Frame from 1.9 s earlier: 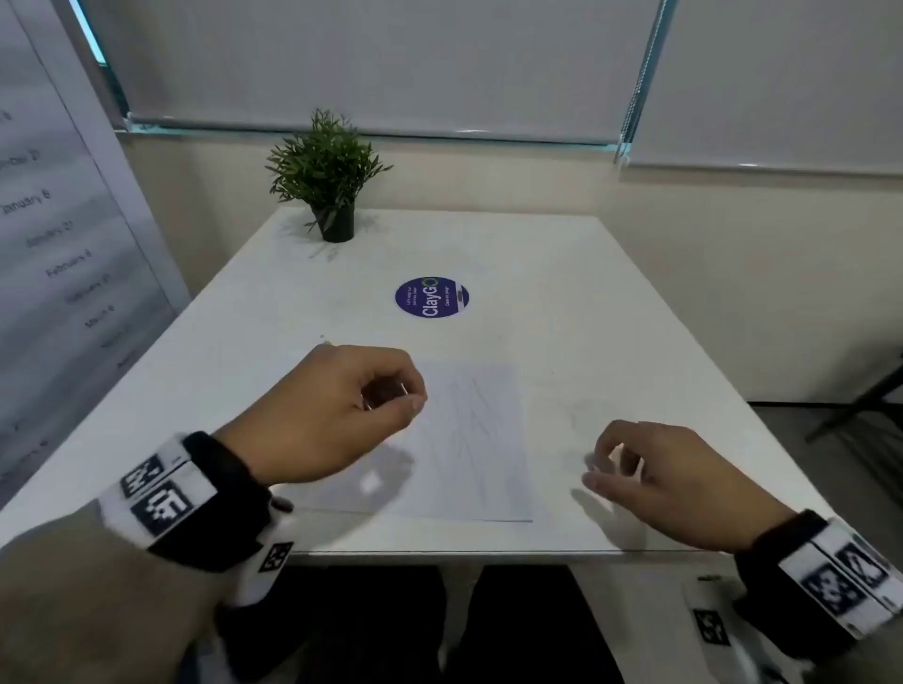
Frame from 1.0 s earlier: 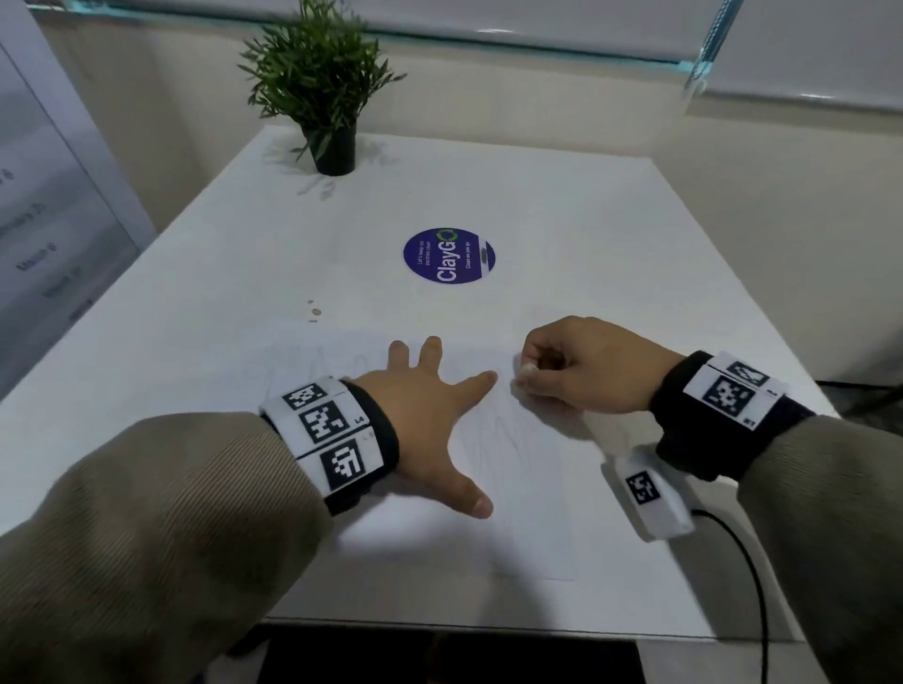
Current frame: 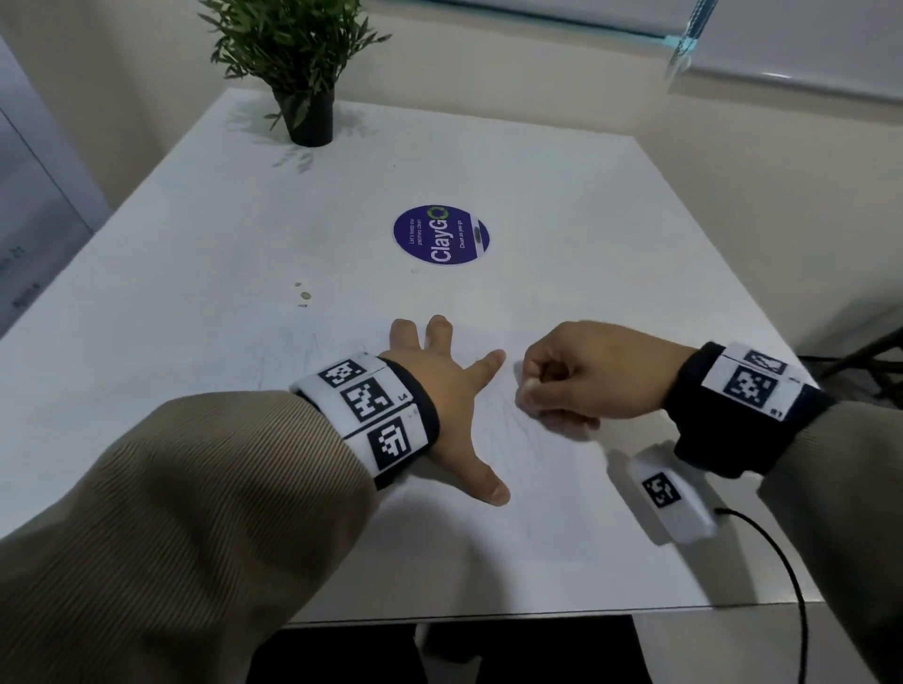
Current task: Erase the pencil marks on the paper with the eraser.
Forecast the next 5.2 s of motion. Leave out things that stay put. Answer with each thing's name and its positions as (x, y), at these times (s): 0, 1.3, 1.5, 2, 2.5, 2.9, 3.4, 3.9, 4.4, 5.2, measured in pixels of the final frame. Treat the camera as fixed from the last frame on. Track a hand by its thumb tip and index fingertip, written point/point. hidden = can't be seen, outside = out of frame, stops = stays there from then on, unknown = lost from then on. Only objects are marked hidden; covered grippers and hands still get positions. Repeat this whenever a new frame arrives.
small white eraser: (528, 389) (537, 386) (546, 369) (554, 381) (551, 390) (525, 408) (522, 381) (524, 371) (510, 376) (496, 359)
left hand: (502, 500)/(500, 347) (507, 493)/(521, 336) (508, 494)/(521, 337) (510, 494)/(523, 336) (509, 493)/(522, 334) (510, 494)/(520, 334) (506, 487)/(519, 336) (502, 470)/(499, 329) (499, 468)/(496, 328) (506, 477)/(497, 325)
right hand: (526, 391)/(553, 404) (531, 392)/(564, 401) (536, 374)/(569, 386) (546, 389)/(584, 403) (547, 397)/(586, 411) (525, 405)/(565, 421) (520, 380)/(555, 402) (524, 372)/(561, 397) (510, 371)/(542, 393) (501, 353)/(532, 376)

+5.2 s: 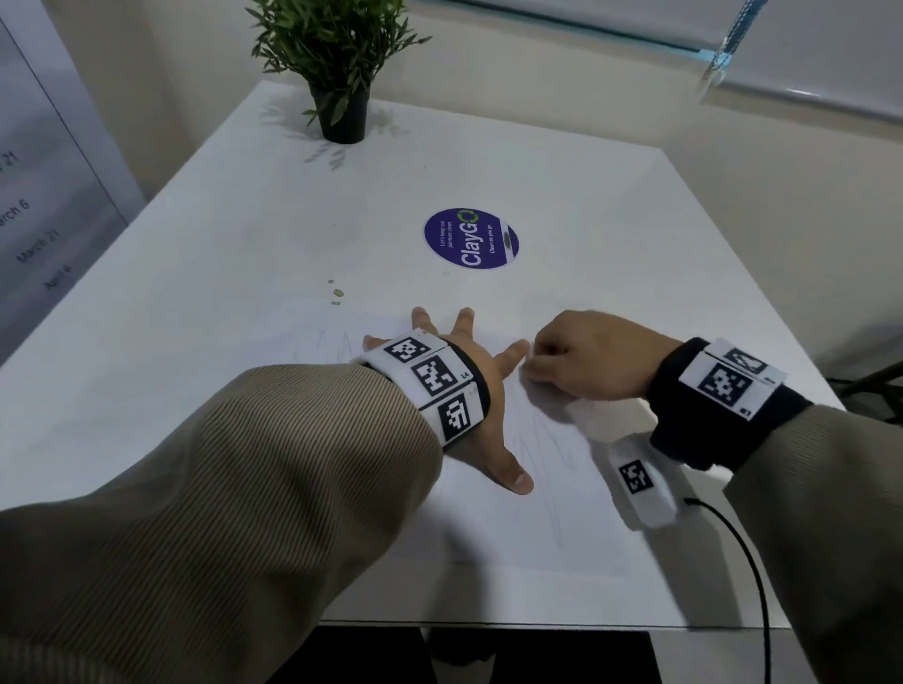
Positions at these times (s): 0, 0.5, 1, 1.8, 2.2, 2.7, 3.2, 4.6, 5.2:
small white eraser: (526, 365) (526, 355) (546, 371) (550, 400) (550, 419) (545, 438) (543, 448) (576, 442) (583, 406)
right hand: (532, 360)/(562, 384) (529, 352)/(559, 380) (546, 370)/(577, 395) (548, 398)/(583, 425) (548, 415)/(588, 439) (545, 430)/(586, 452) (548, 440)/(592, 455) (571, 443)/(619, 460) (576, 400)/(606, 435)

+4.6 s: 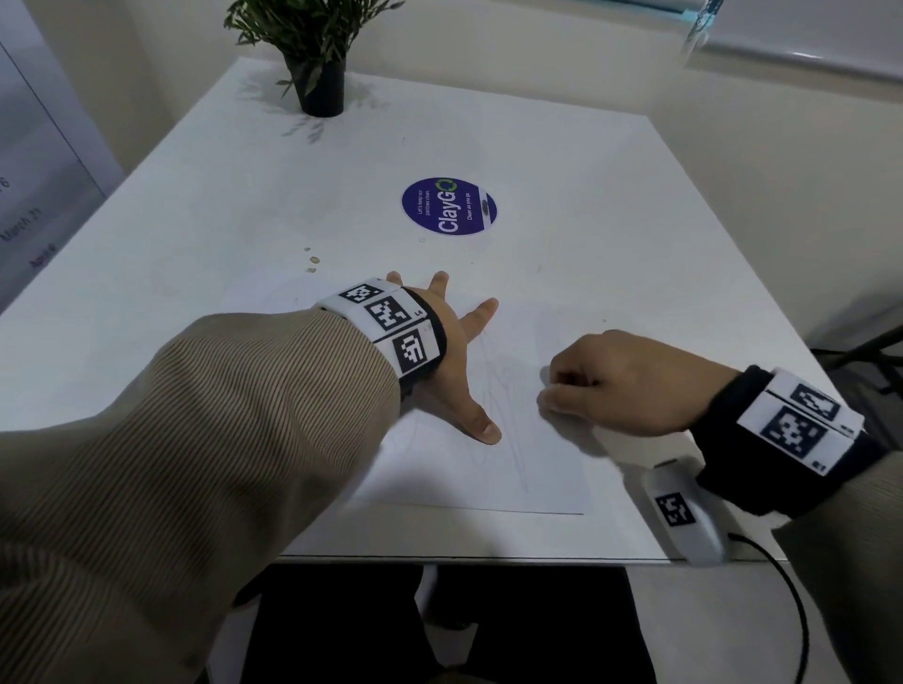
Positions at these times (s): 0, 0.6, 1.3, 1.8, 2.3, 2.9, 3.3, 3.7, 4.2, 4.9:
small white eraser: (545, 394) (546, 355) (556, 283) (509, 331) (489, 384) (500, 378) (474, 411) (494, 368) (490, 365) (463, 392)
white paper sheet with pencil marks: (405, 381) (405, 381) (374, 398) (379, 403) stops
left hand: (502, 432)/(493, 292) (492, 438)/(484, 293) (449, 452)/(442, 307) (428, 461)/(458, 315) (431, 474)/(462, 311) stops
right hand: (539, 394)/(586, 410) (541, 350)/(567, 381) (550, 280)/(554, 297) (504, 330)/(529, 351) (490, 390)/(537, 395) (495, 380)/(540, 400) (479, 402)/(527, 423) (491, 367)/(531, 395) (488, 364)/(527, 392) (468, 381)/(508, 407)

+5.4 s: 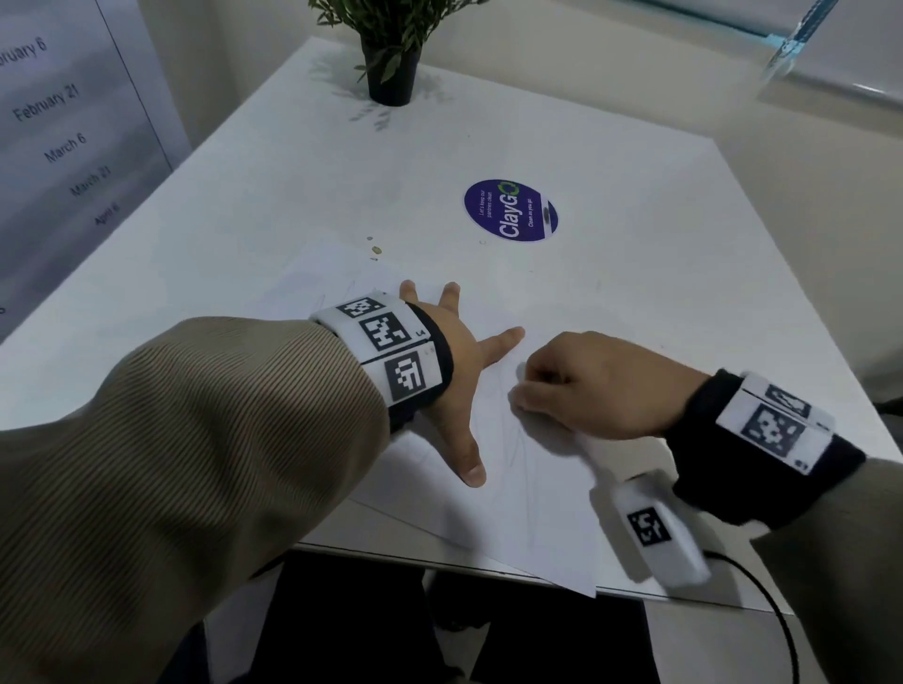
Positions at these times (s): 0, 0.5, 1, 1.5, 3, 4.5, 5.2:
small white eraser: (515, 392) (516, 379) (517, 365) (514, 365) (649, 296) (537, 363) (573, 356)
left hand: (484, 479)/(518, 316) (485, 478)/(520, 317) (484, 479)/(518, 316) (482, 479)/(518, 319) (451, 494)/(498, 329) (456, 492)/(502, 325) (459, 491)/(497, 322)
right hand: (523, 383)/(566, 412) (524, 369)/(561, 401) (526, 355)/(558, 386) (526, 353)/(559, 382) (640, 292)/(643, 305) (534, 360)/(568, 395) (570, 350)/(599, 387)

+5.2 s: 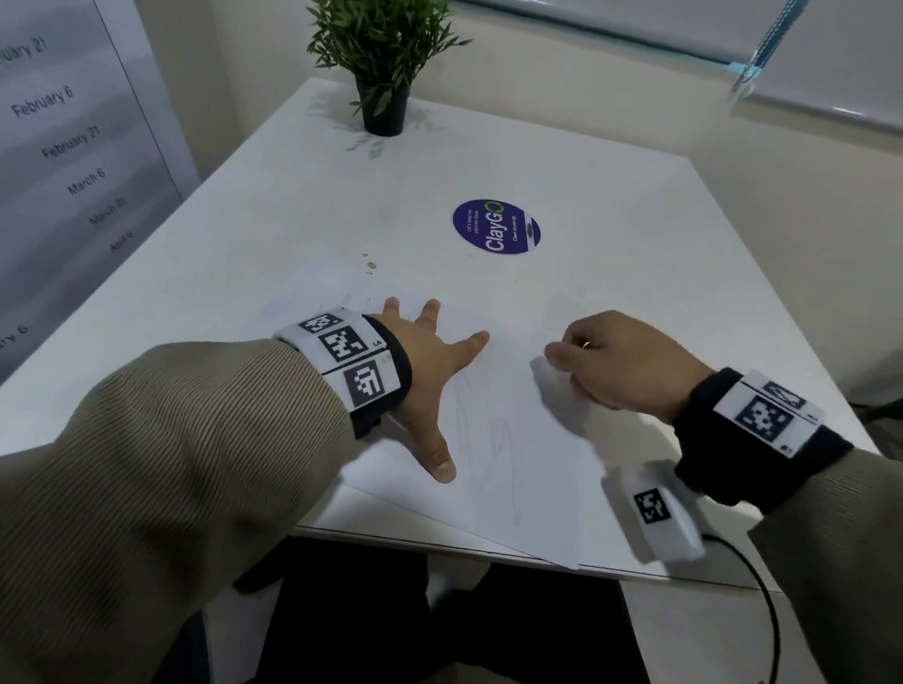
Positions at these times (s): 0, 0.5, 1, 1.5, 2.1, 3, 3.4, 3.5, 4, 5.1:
small white eraser: (552, 354) (604, 279) (514, 423) (529, 383) (509, 427) (519, 436) (533, 437) (524, 465) (529, 477) (583, 374)
left hand: (448, 480)/(482, 327) (445, 485)/(471, 331) (452, 465)/(499, 358) (467, 490)/(503, 351) (469, 486)/(502, 347) (475, 482)/(501, 342) (479, 485)/(502, 342) (480, 485)/(501, 342) (478, 485)/(502, 343) (470, 497)/(503, 342)
right hand: (549, 349)/(575, 381) (590, 276)/(599, 299) (514, 415)/(539, 448) (524, 383)/(556, 422) (512, 417)/(558, 452) (523, 430)/(570, 465) (529, 432)/(574, 460) (523, 452)/(570, 484) (528, 465)/(578, 489) (573, 364)/(583, 385)

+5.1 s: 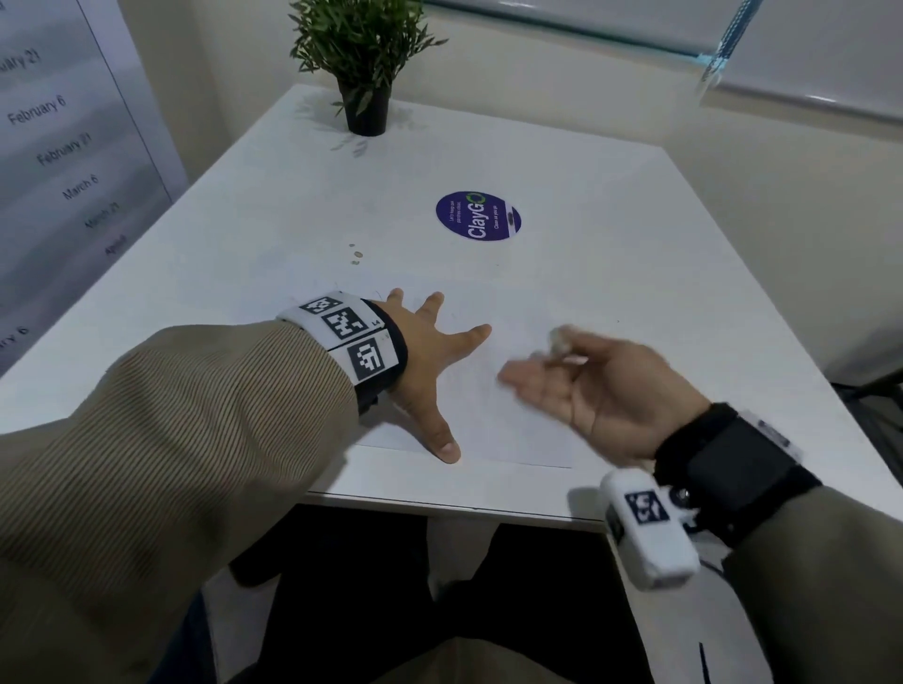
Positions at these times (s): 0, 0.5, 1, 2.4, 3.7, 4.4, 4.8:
small white eraser: (560, 341) (584, 292) (483, 400) (475, 389) (490, 338) (517, 288) (466, 385)
left hand: (457, 461)/(486, 319) (468, 446)/(481, 318) (466, 443)/(481, 318) (468, 441)/(480, 313) (463, 445)/(459, 305) (398, 440)/(441, 305) (424, 437)/(415, 344)
right hand: (551, 333)/(560, 351) (580, 289)/(580, 306) (486, 394)/(529, 422) (479, 376)/(518, 406) (487, 336)/(519, 365) (514, 286)/(516, 301) (466, 381)/(481, 404)

